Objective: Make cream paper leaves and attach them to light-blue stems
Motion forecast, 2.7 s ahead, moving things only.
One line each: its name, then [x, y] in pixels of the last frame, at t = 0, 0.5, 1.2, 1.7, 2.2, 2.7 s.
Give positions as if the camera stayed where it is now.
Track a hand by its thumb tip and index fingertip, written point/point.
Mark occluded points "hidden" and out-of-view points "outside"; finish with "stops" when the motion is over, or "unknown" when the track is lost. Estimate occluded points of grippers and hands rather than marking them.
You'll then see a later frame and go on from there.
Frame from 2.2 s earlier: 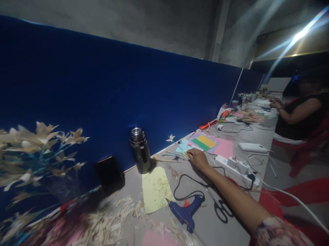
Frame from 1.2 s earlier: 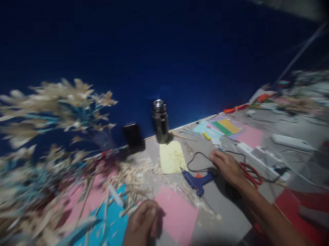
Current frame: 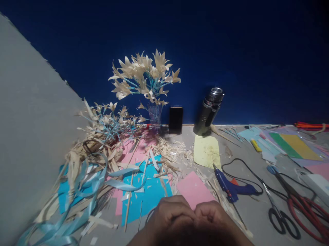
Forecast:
light-blue curled ribbon: [87, 195] [87, 195] [87, 195] [87, 195] [87, 195] [67, 203]
left hand: [194, 220]/[199, 226] [194, 226]/[190, 221] [195, 224]/[192, 233] [165, 214]/[173, 226] [136, 186]/[138, 191] [6, 164]/outside
right hand: [189, 226]/[202, 234] [194, 235]/[197, 235] [186, 234]/[196, 241] [196, 222]/[201, 237] [194, 211]/[191, 214] [201, 205]/[211, 227]

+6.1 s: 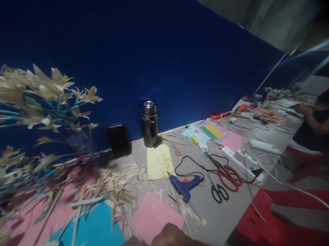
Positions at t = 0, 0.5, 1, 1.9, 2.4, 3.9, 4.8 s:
cream paper strip: [85, 202] [85, 202] [85, 202] outside outside outside outside

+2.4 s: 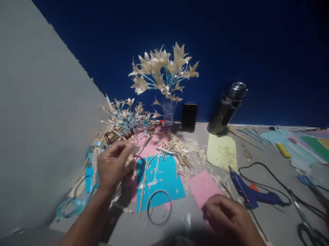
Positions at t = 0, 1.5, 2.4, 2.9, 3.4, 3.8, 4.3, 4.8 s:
cream paper strip: [131, 150] [202, 207] [210, 215] [209, 200] [199, 183] [200, 182] [199, 175] [199, 170]
left hand: [133, 147]/[133, 150] [201, 193]/[191, 199] [199, 205]/[192, 208] [199, 186]/[191, 193] [177, 165]/[177, 166] [202, 187]/[196, 188] [193, 178]/[195, 182] [139, 151]/[130, 158]
right hand: [206, 206]/[208, 217] [194, 205]/[201, 207] [205, 217]/[204, 205] [204, 206]/[198, 188] [206, 197]/[203, 190] [197, 199]/[200, 192] [207, 190]/[201, 189] [204, 177]/[205, 182]

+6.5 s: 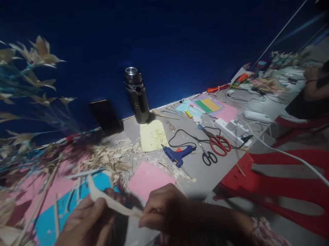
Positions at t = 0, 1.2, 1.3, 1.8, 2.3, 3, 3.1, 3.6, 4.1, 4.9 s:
black-handled scissors: [206, 154] [206, 154] [206, 154] [208, 152] [198, 181] [158, 203] [158, 192] [152, 187] [157, 189] [154, 189]
cream paper strip: [114, 204] [149, 215] [151, 201] [134, 198] [134, 197] [122, 226] [130, 216] [136, 212] [146, 208] [109, 221]
right hand: [136, 227]/[147, 224] [153, 218]/[158, 217] [181, 176]/[182, 181] [210, 158]/[215, 160] [189, 199]/[186, 198] [159, 224]/[163, 218] [155, 225]/[154, 209] [140, 214]/[149, 198] [149, 213]/[154, 201] [168, 196]/[165, 195]

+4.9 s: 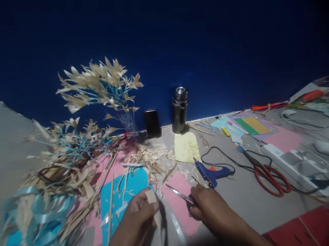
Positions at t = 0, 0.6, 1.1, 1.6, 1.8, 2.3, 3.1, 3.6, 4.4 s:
black smartphone: [152, 124] [152, 124] [151, 124] [158, 129] [163, 144] [174, 162] [186, 168] [181, 175] [182, 167]
black-handled scissors: [187, 199] [191, 208] stops
cream paper strip: [155, 208] [147, 155] [146, 155] [159, 172] [160, 193] [169, 216] hidden hidden hidden
left hand: [162, 202]/[154, 204] [152, 135]/[150, 135] [152, 131]/[150, 131] [153, 138]/[157, 136] [155, 151]/[159, 149] [160, 171]/[164, 166] [159, 183]/[156, 191] [165, 199]/[165, 184] [158, 194]/[153, 200]
right hand: [199, 213]/[195, 210] [164, 139]/[161, 134] [152, 128]/[153, 127] unknown

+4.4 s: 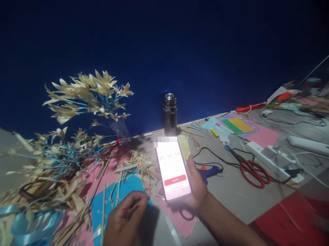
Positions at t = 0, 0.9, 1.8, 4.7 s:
black smartphone: [173, 169] [166, 167] [151, 155] [144, 129]
cream paper strip: hidden [153, 236] [115, 225] hidden
left hand: [150, 196]/[146, 204] [161, 189]/[166, 185] [143, 180]/[146, 178] [158, 187]/[164, 178]
right hand: [189, 154]/[160, 163] [181, 150]/[154, 162] [148, 125]/[155, 136] [161, 202]/[167, 211]

